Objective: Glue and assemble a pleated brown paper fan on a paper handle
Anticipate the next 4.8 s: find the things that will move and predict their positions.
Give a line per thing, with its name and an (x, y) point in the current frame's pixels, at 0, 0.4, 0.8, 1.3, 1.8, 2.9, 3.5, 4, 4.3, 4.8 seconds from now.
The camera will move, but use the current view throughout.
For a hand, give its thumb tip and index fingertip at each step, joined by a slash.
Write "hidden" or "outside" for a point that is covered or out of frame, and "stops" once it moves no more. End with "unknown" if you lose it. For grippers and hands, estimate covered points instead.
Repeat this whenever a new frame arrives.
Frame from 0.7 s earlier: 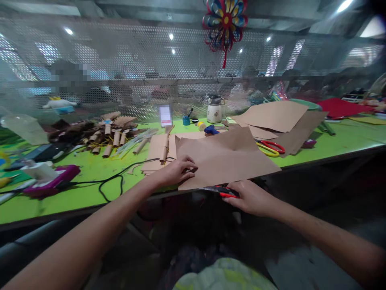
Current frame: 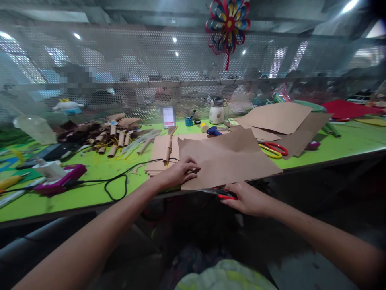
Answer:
red and black utility knife: (221, 194) (219, 194) (221, 193) (220, 194) (217, 194) (216, 195) (214, 200) (247, 165) (240, 162) (245, 156)
large brown paper sheet: (227, 160) (228, 159) (226, 159) (225, 159) (225, 158) (224, 160) (224, 160) (221, 144) stops
left hand: (198, 175)/(202, 171) (198, 175)/(202, 172) (192, 180)/(191, 181) (190, 181)/(191, 183) (190, 180)/(191, 183) (190, 181)/(191, 182) (189, 181)/(191, 182) (189, 177)/(191, 173) (194, 185)/(190, 167) (190, 166)/(185, 168)
right hand: (225, 201)/(228, 200) (220, 201)/(224, 201) (225, 201)/(227, 201) (222, 200)/(225, 200) (220, 201)/(223, 201) (219, 201)/(222, 200) (223, 209)/(227, 206) (246, 173)/(244, 170) (240, 167)/(238, 163) (243, 165)/(241, 164)

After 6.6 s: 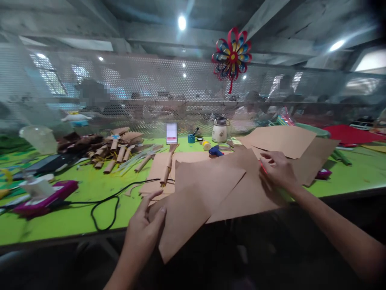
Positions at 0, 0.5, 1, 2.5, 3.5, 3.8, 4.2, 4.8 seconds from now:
red and black utility knife: (264, 164) (268, 171) stops
brown paper strip: (196, 203) (202, 209) (212, 213) (223, 189) (224, 200) (223, 201) (227, 207) (220, 216)
left hand: (167, 206)/(161, 193) (179, 216)/(170, 200) (190, 250)/(191, 245) (207, 216)/(212, 213) (211, 215)/(215, 215) (219, 220)/(225, 218) (222, 230)/(222, 225) (213, 237)/(211, 236)
right hand: (262, 162)/(258, 157) (213, 245)/(198, 224) (233, 232)/(222, 229) (246, 212)/(240, 212) (245, 227)/(241, 230) (245, 226)/(250, 237) (254, 231)/(250, 226) (243, 186)/(241, 189)

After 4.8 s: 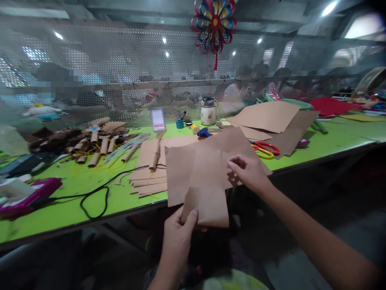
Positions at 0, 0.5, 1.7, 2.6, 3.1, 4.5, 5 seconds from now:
brown paper strip: (208, 191) (207, 198) (198, 176) (201, 175) (203, 174) stops
left hand: (201, 209)/(201, 208) (198, 215)/(197, 211) (186, 173)/(189, 161) (208, 209)/(205, 184) (205, 208)/(204, 185) (214, 208)/(209, 179) (209, 207)/(210, 179)
right hand: (228, 162)/(227, 165) (208, 159)/(215, 157) (214, 170)/(215, 172) (218, 188)/(207, 183) (220, 190)/(207, 185) stops

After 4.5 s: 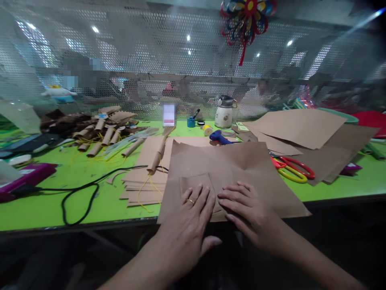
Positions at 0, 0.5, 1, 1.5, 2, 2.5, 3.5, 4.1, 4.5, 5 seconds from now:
left hand: (220, 241)/(217, 198) (213, 236)/(219, 199) (217, 239)/(221, 203) (216, 238)/(221, 201) (211, 239)/(223, 204) (213, 240)/(221, 201) (214, 234)/(222, 199) (211, 231)/(221, 201) (216, 232)/(221, 201) (217, 235)/(222, 202)
right hand: (233, 215)/(219, 204) (232, 218)/(219, 206) (232, 219)/(219, 206) (236, 212)/(222, 198) (236, 211)/(223, 201) (235, 208)/(230, 195) (239, 232)/(229, 200) (234, 210)/(226, 184) (242, 196)/(235, 175) (245, 219)/(237, 191)

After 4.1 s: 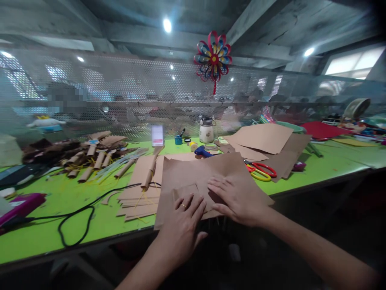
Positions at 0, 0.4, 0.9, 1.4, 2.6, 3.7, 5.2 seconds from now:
brown paper strip: (202, 193) (203, 193) (204, 195) (197, 198) (189, 204) (189, 204) (199, 198)
left hand: (202, 233)/(208, 205) (206, 233)/(208, 205) (206, 234)/(208, 206) (206, 236)/(208, 204) (184, 211)/(182, 200) (174, 227)/(178, 199) (193, 218)/(186, 199)
right hand: (216, 209)/(210, 190) (224, 198)/(218, 183) (228, 217)/(220, 195) (204, 198)/(195, 194) (199, 203)/(195, 197) (201, 210)/(195, 193) (218, 213)/(213, 197)

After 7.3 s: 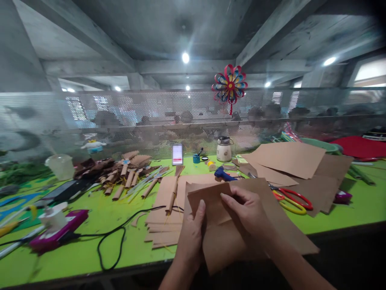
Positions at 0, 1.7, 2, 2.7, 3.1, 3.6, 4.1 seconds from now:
brown paper strip: (220, 224) (223, 230) (225, 232) (218, 234) (224, 235) (224, 234) (221, 225)
left hand: (205, 201)/(211, 197) (219, 209)/(221, 212) (223, 209)/(222, 213) (203, 216)/(198, 212) (229, 233)/(228, 235) (220, 230)/(221, 241) (222, 229)/(221, 235)
right hand: (223, 197)/(223, 201) (234, 210)/(228, 203) (230, 202)/(225, 194) (220, 203)/(227, 208) (218, 204)/(221, 212) (218, 205)/(220, 210) (215, 195)/(221, 200)

